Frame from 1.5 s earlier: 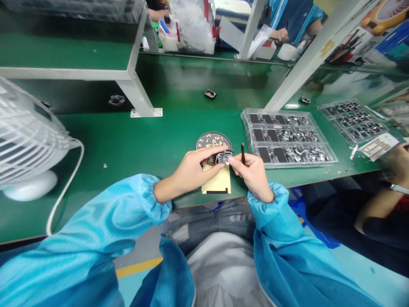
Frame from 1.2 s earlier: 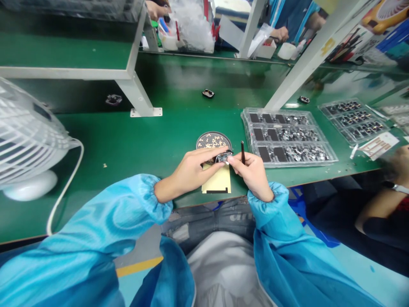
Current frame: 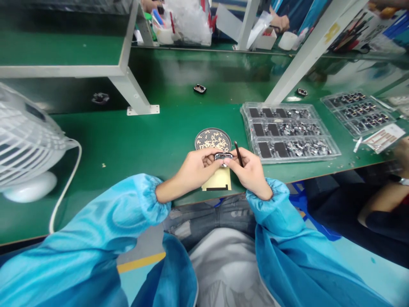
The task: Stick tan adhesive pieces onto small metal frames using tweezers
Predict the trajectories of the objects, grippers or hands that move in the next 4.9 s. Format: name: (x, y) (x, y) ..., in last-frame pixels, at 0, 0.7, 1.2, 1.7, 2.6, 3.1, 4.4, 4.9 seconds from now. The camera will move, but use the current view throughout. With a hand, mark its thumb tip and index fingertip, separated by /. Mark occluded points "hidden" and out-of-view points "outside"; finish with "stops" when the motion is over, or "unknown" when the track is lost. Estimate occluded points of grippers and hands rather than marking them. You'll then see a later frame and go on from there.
black tweezers: (239, 154) (241, 154) (236, 158) (238, 140) (232, 142) (249, 162) (258, 152) (253, 154)
small metal watch frame: (223, 157) (220, 155) (215, 157) (204, 147) (173, 116) (157, 100) stops
small metal watch frame: (199, 89) (199, 89) (199, 89) (199, 89) (184, 88) (205, 130) (215, 149) (214, 153)
left hand: (225, 161)/(224, 153) (218, 156)/(224, 149) (217, 158)/(222, 153) (208, 146)/(213, 141) (193, 95)/(186, 90) (208, 137)/(205, 119) (218, 154)/(220, 137) (214, 149)/(217, 144)
right hand: (220, 160)/(227, 159) (223, 156)/(228, 142) (222, 159)/(222, 156) (228, 144)/(229, 146) (225, 144)/(224, 148) (249, 155)/(237, 161) (258, 151)/(258, 151) (240, 155)/(242, 153)

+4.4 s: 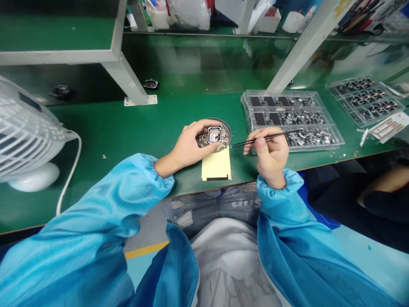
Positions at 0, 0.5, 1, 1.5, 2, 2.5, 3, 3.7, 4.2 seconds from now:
black tweezers: (259, 140) (253, 143) (252, 142) (250, 144) (250, 145) (250, 143) (281, 146) (302, 109) (253, 146)
left hand: (218, 144)/(220, 126) (214, 139)/(217, 134) (214, 139)/(218, 134) (214, 139)/(218, 135) (215, 137)/(219, 133) (215, 135)/(219, 132) (211, 126)/(210, 124) (213, 126)/(215, 129) (211, 134)/(218, 129)
right hand: (258, 138)/(258, 139) (240, 144)/(242, 142) (237, 144)/(237, 142) (234, 145)/(234, 143) (235, 147)/(237, 144) (235, 145)/(237, 142) (296, 133)/(276, 143) (287, 121)/(299, 116) (233, 148)/(236, 146)

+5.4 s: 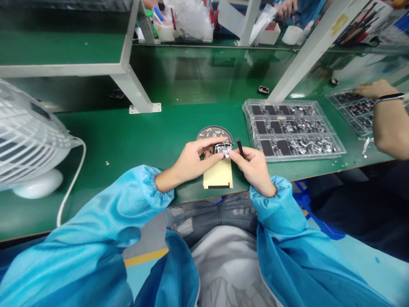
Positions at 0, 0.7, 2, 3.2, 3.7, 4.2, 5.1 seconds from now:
black tweezers: (241, 150) (240, 149) (243, 151) (241, 158) (238, 151) (279, 167) (256, 165)
small metal watch frame: (223, 149) (224, 150) (227, 154) (225, 153) (213, 142) (192, 125) (160, 100)
small metal watch frame: (263, 90) (263, 90) (263, 90) (263, 90) (263, 90) (263, 90) (219, 132)
left hand: (225, 155)/(227, 139) (226, 157)/(228, 141) (230, 159)/(228, 153) (222, 157)/(227, 152) (209, 143)/(211, 141) (178, 89)/(176, 89) (220, 133)/(218, 124)
right hand: (228, 152)/(229, 159) (225, 154)/(232, 156) (225, 157)/(233, 157) (227, 158)/(228, 155) (227, 153)/(225, 150) (270, 166)/(252, 169) (242, 173)/(242, 171)

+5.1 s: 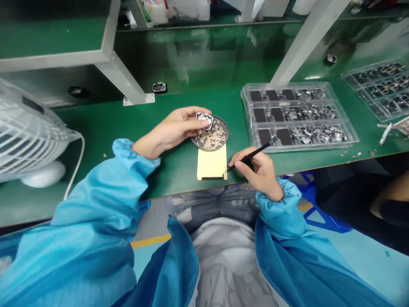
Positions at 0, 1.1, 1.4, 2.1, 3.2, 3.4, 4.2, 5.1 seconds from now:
black tweezers: (250, 156) (239, 151) (238, 151) (241, 153) (278, 149) (343, 108) (324, 104) (237, 146)
small metal watch frame: (204, 120) (198, 156) (199, 156) (201, 156) (215, 155) (211, 151) (209, 152) (211, 145)
left hand: (211, 123)/(211, 112) (209, 155)/(215, 147) (209, 154)/(215, 147) (210, 158)/(217, 147) (212, 151)/(216, 145) (210, 147)/(213, 146) (209, 150)/(211, 144) (210, 151)/(218, 136)
right hand: (234, 164)/(235, 162) (224, 153)/(225, 151) (222, 153)/(221, 152) (226, 156)/(225, 152) (274, 147)/(265, 156) (327, 111)/(318, 115) (308, 114)/(319, 106) (218, 154)/(223, 157)

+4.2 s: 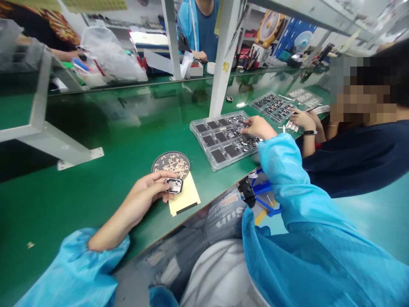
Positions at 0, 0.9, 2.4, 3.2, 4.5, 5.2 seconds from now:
black tweezers: (247, 124) (199, 171) (200, 169) (201, 166) (198, 173) (201, 175)
small metal watch frame: (174, 185) (181, 179) (184, 179) (184, 179) (188, 183) (190, 183)
left hand: (176, 183)/(177, 177) (178, 184)/(181, 169) (187, 187)/(184, 169) (187, 186)/(184, 170) (185, 183)/(189, 173) (190, 188)/(192, 174)
right hand: (241, 132)/(245, 125) (186, 184)/(192, 184) (187, 180)/(193, 183) (186, 181)/(193, 175) (185, 187)/(190, 177) (189, 189)/(191, 181)

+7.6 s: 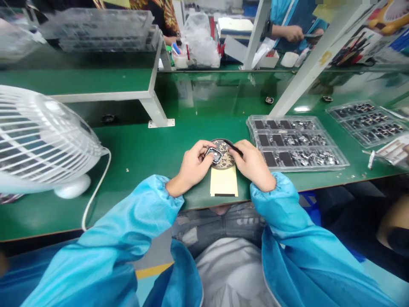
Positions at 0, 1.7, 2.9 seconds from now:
black tweezers: (234, 148) (251, 164) (251, 170)
small metal watch frame: (213, 155) (189, 109) (189, 109)
small metal watch frame: (269, 100) (248, 106) (217, 159)
left hand: (212, 154)/(215, 148) (246, 112)/(249, 103) (218, 169)/(224, 150)
right hand: (231, 150)/(230, 150) (241, 166)/(237, 165) (234, 178)/(237, 176)

